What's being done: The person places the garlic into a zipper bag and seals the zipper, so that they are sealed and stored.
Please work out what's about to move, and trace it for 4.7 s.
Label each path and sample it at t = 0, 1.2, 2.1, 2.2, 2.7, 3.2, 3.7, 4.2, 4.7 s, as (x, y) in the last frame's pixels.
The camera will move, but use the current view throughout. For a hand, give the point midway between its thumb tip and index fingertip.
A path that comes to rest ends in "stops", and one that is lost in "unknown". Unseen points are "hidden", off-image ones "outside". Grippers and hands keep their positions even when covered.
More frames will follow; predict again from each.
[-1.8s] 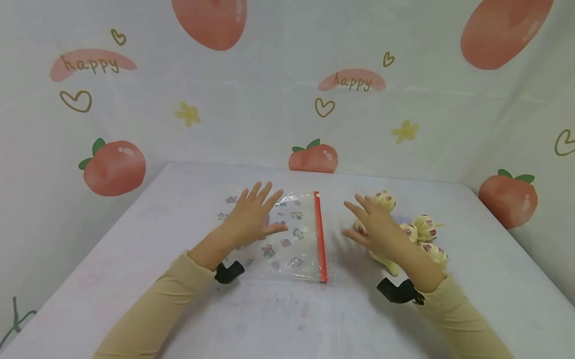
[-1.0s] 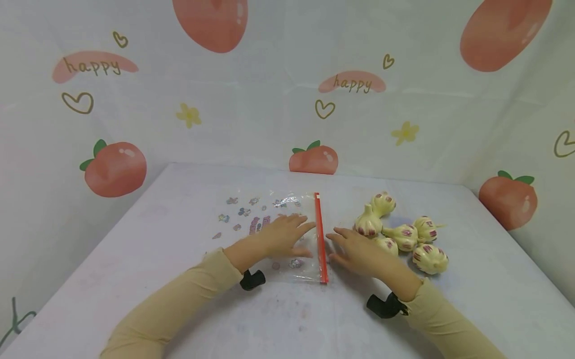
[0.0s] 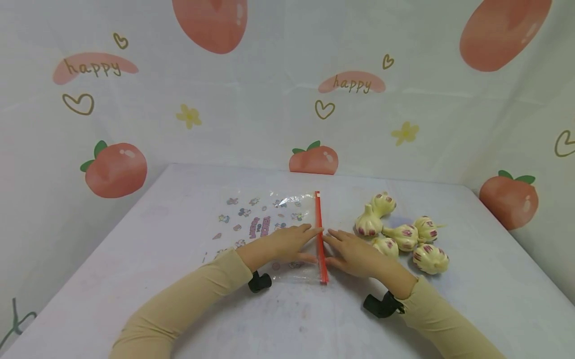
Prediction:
right hand: (322, 251) (317, 255) (318, 256) (318, 256) (320, 254) (326, 242) (357, 232) (375, 239) (375, 246)

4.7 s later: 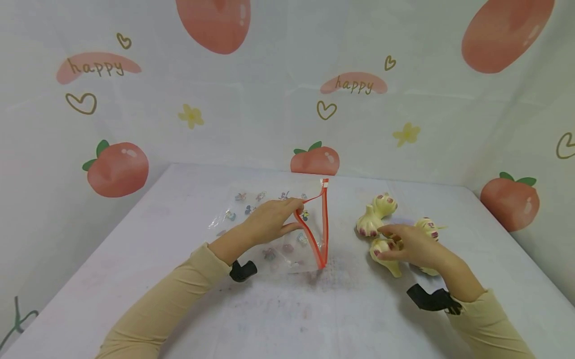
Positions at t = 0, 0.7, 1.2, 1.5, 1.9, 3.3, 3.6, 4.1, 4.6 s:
white garlic bulb with purple marks: (384, 251) (383, 250) (382, 247) (380, 245) (376, 237) (351, 224) (344, 226) (334, 227) (327, 230)
right hand: (377, 247) (374, 249) (372, 247) (371, 244) (369, 237) (347, 225) (339, 226) (329, 228) (319, 230)

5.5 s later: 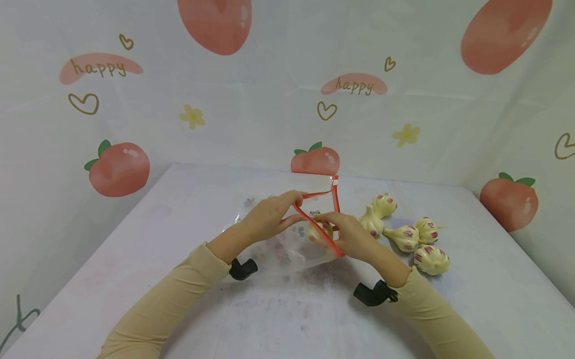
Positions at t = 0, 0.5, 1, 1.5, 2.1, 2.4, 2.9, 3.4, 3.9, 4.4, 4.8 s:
white garlic bulb with purple marks: (320, 232) (321, 233) (306, 238) (302, 235) stops
right hand: (311, 232) (313, 232) (315, 230) (333, 220) (354, 217) (365, 212) (372, 213) (369, 218) stops

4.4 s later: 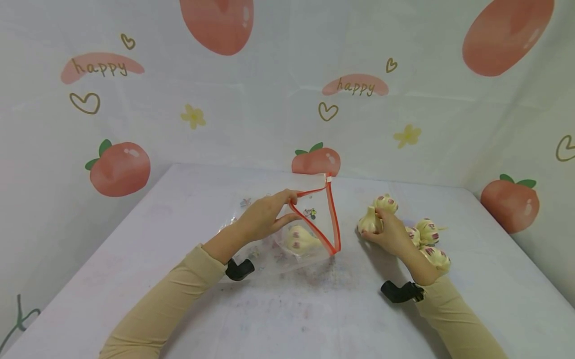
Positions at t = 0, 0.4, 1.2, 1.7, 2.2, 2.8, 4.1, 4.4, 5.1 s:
white garlic bulb with purple marks: (371, 224) (372, 220) (372, 212) (370, 211) (364, 213) (358, 216) (349, 223) (343, 226) (334, 230)
right hand: (368, 222) (369, 218) (370, 210) (368, 210) (362, 214) (355, 218) (345, 225) (340, 227) (331, 232)

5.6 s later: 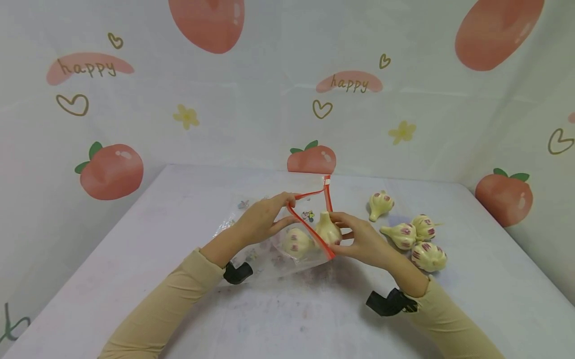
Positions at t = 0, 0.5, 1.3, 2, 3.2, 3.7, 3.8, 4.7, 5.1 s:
clear plastic bag with red zipper: (274, 233) (275, 233) (278, 232) (281, 227) (278, 224) stops
white garlic bulb with purple marks: (297, 242) (297, 243) (294, 245) (288, 243) (287, 239) (286, 236) (286, 236) (261, 243) (261, 245)
white garlic bulb with purple marks: (327, 232) (324, 233) (321, 235) (318, 237) (319, 233) (318, 230) (318, 228) (291, 233) (290, 235)
left hand: (293, 215) (294, 215) (298, 212) (300, 207) (290, 201) (289, 194) (289, 193) (288, 192) (286, 198)
right hand: (324, 233) (325, 235) (318, 237) (317, 240) (343, 221) (360, 216) (364, 216) (386, 213) (395, 216)

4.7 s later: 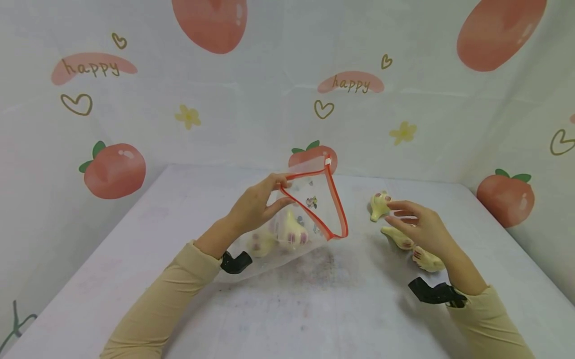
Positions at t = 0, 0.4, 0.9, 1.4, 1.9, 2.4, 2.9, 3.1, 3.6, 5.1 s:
white garlic bulb with purple marks: (401, 237) (401, 237) (401, 237) (402, 235) (400, 235) (395, 229) (392, 221) (390, 219) (384, 215) (369, 212)
right hand: (387, 213) (396, 216) (398, 226) (397, 231) (395, 231) (393, 225) (391, 220) (389, 219) (383, 215) (370, 214)

